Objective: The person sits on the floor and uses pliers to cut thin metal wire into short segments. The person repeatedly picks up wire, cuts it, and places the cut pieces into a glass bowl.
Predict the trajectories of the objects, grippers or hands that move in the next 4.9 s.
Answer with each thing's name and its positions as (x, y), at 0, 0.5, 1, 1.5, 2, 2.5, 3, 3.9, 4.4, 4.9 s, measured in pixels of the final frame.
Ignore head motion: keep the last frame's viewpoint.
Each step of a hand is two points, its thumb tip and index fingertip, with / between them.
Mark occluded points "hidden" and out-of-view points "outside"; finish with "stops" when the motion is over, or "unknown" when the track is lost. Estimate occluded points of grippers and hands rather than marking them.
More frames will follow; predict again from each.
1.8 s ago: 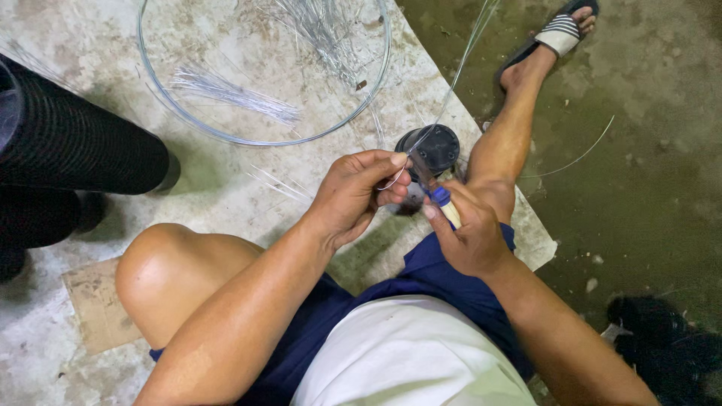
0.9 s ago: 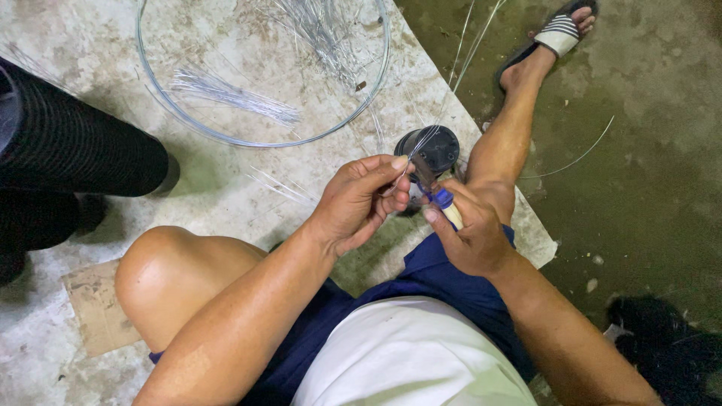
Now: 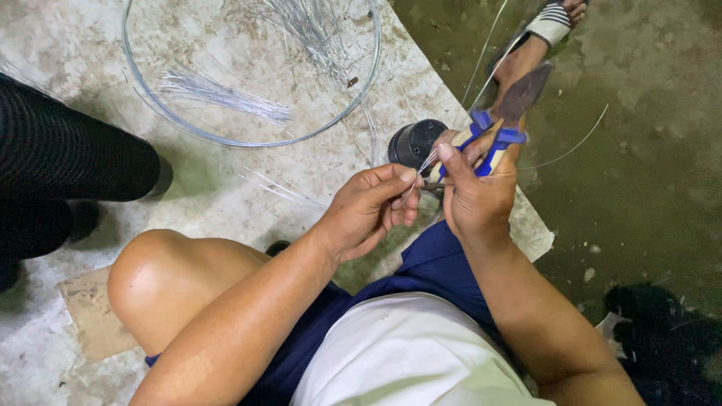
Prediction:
pliers with blue and cream handles: (499, 126) (482, 129) (483, 123) (490, 162) (449, 235) (451, 236) (453, 239) (442, 227) (446, 210) (446, 210)
bunch of long wires with a hooked end: (467, 113) (457, 124) (452, 119) (455, 113) (477, 125) (484, 138) (484, 142) (461, 121) stops
left hand: (408, 174)/(418, 186) (409, 177)/(420, 182) (407, 180)/(428, 183) (404, 180)/(414, 175) (404, 188)/(422, 176) (395, 199)/(421, 181) (389, 212)/(422, 189) (396, 193)/(414, 173) (402, 184)/(406, 174) (403, 184)/(406, 178)
right hand: (445, 151)/(480, 132) (436, 151)/(460, 164) (437, 149)/(466, 152) (485, 181)/(464, 182) (462, 257)/(438, 263) (468, 255)/(443, 260) (470, 255)/(464, 273) (450, 242)/(432, 251) (442, 225)/(436, 221) (438, 226)/(435, 218)

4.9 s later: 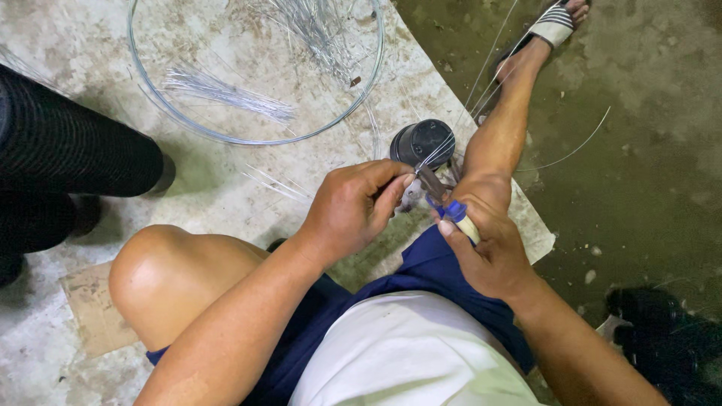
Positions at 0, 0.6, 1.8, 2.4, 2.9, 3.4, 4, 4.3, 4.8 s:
pliers with blue and cream handles: (451, 209) (451, 211) (451, 208) (439, 144) stops
bunch of long wires with a hooked end: (464, 116) (457, 115) (458, 114) (427, 88) (438, 93) (449, 102) (411, 115) (367, 141) (364, 127)
left hand: (409, 181)/(412, 175) (410, 183)/(415, 193) (411, 181)/(418, 188) (392, 163)/(403, 155) (397, 171)/(399, 158) (396, 173)/(397, 167) (384, 187)/(384, 185) (370, 203)/(367, 208) (354, 197)/(357, 197)
right hand: (444, 224)/(440, 216) (445, 224)/(445, 222) (443, 216)/(442, 208) (433, 158)/(446, 154) (428, 150)/(411, 148) (407, 159)/(408, 164) (404, 149)/(399, 148) (378, 173)/(380, 173) (361, 68)/(369, 59)

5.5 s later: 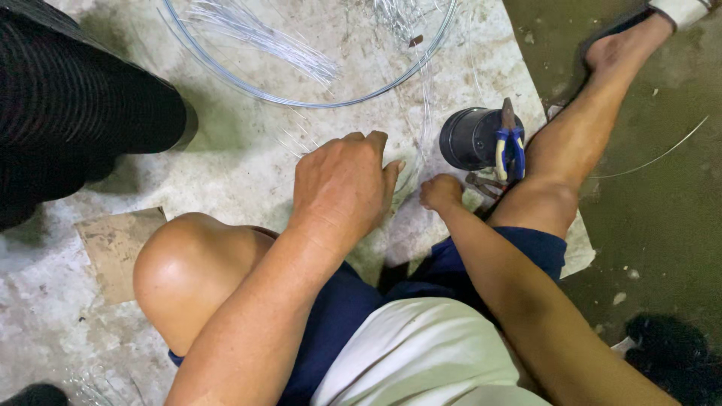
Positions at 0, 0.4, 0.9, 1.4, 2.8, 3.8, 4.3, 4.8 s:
single long thin wire: (426, 169) (467, 201) (601, 132) (594, 124) (488, 152) (405, 151) (388, 155) (390, 151)
left hand: (398, 168)/(376, 155) (448, 212)/(426, 205) (385, 106)/(385, 81) (355, 92)/(371, 82) (475, 166)/(481, 163) (397, 90)/(414, 92) (350, 67)/(365, 62) (343, 49)/(356, 46)
right hand: (423, 184)/(423, 191) (493, 183)/(492, 172) (499, 215)/(498, 198) (545, 188)/(553, 154) (506, 148)/(529, 120) (413, 189)/(405, 188) (411, 223)/(405, 228) (424, 233)/(415, 238)

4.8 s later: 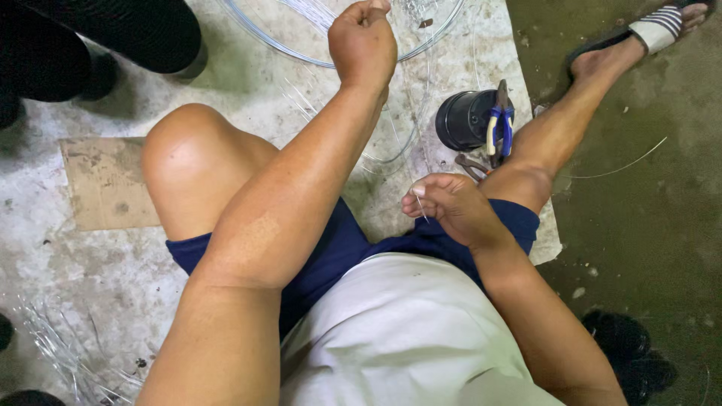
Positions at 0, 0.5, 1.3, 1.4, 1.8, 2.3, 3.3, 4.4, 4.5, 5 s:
single long thin wire: (404, 107) (461, 123) (477, 154) (478, 154) (469, 149) (472, 148) (483, 149) (438, 128) (438, 129) (449, 142)
left hand: (378, 7)/(388, 9) (452, 47)/(446, 26) (480, 152)/(477, 158) (480, 154)/(477, 158) (475, 149)/(464, 147) (475, 144)/(462, 153) (483, 145)/(474, 151) (436, 34)/(442, 32) (436, 30)/(443, 26) (462, 54)/(468, 48)
right hand: (422, 189)/(414, 194) (458, 168)/(453, 169) (480, 165)/(472, 168) (479, 165)/(472, 168) (469, 162)/(465, 164) (478, 162)/(482, 159) (487, 162)/(485, 161) (441, 201)/(439, 205) (443, 204)/(439, 206) (446, 215)/(441, 225)

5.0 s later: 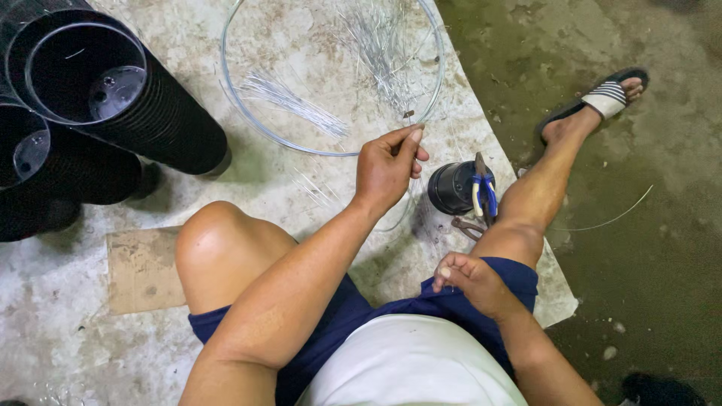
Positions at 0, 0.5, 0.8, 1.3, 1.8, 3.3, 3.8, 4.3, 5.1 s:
single long thin wire: (429, 203) (429, 206) (430, 208) (436, 171) (453, 206) (449, 204) (456, 202) (468, 222) (471, 222)
left hand: (420, 135)/(426, 128) (415, 132)/(425, 130) (410, 132)/(420, 131) (384, 125)/(366, 109) (459, 224)/(455, 212) (457, 223)/(450, 224) (463, 221)/(446, 233) (471, 234)/(467, 233) (463, 228)/(460, 230)
right hand: (443, 269)/(440, 279) (446, 272)/(443, 281) (448, 272)/(445, 278) (480, 240)/(475, 240) (469, 233)/(465, 234) (460, 229)/(455, 229) (470, 241)/(474, 231) (487, 243)/(477, 243) (480, 241)/(483, 225)

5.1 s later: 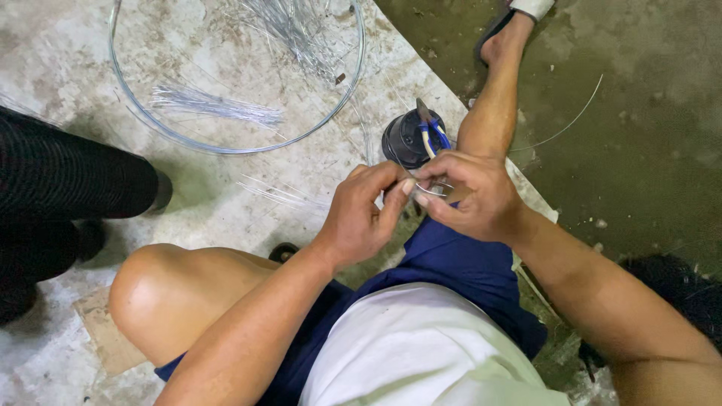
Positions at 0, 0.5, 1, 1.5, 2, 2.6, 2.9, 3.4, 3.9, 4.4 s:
single long thin wire: (411, 179) (406, 170) (405, 177) (406, 177) (403, 151) (191, 59) (186, 39) (161, 42) (160, 41) (310, 90)
short thin wire piece: hidden hidden hidden hidden hidden hidden hidden (294, 125) (345, 131) (377, 144)
left hand: (403, 188)/(401, 191) (410, 201)/(408, 195) (410, 198)/(407, 210) (401, 188)/(407, 171) (389, 166)/(390, 159) (200, 74)/(212, 82) (196, 57)/(211, 64) (174, 62)/(184, 55) (173, 69)/(186, 60) (304, 98)/(309, 91)
right hand: (426, 196)/(425, 178) (433, 193)/(429, 196) (419, 203)/(422, 197) (422, 185)/(421, 177) (424, 143)/(431, 147) (344, 145)/(341, 149) (315, 148)/(316, 148) (305, 135)/(303, 134) (345, 146)/(349, 147) (392, 147)/(394, 142)

